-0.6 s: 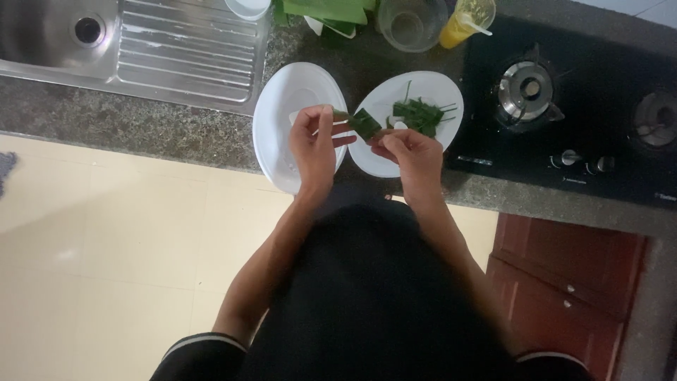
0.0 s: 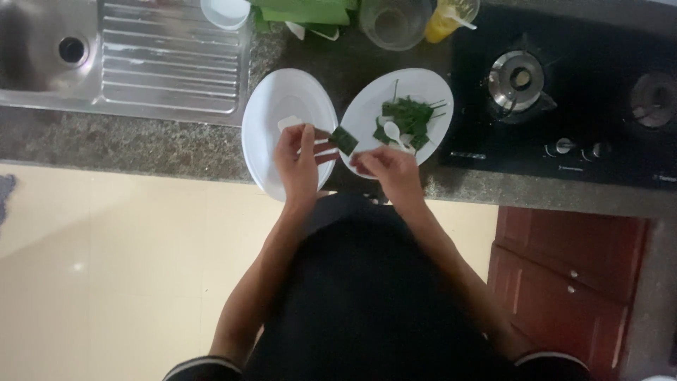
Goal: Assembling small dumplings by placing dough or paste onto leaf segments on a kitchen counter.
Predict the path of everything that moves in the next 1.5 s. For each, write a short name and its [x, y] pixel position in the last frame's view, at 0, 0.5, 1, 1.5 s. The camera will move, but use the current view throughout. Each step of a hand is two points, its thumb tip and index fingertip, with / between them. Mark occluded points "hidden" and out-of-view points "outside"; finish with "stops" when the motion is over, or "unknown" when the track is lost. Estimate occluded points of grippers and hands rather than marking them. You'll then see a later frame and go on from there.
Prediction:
folded green leaf dumpling: [343, 141] [393, 150] [381, 134] [381, 134]
small white plastic spoon: [396, 135] [396, 135] [394, 133] [333, 141]
left hand: [306, 128]/[313, 125] [349, 147]/[346, 143] [343, 171]/[340, 171] [336, 171]/[334, 172]
right hand: [360, 157]/[356, 160] [401, 145]/[397, 150] [400, 153]/[404, 155] [339, 152]/[343, 153]

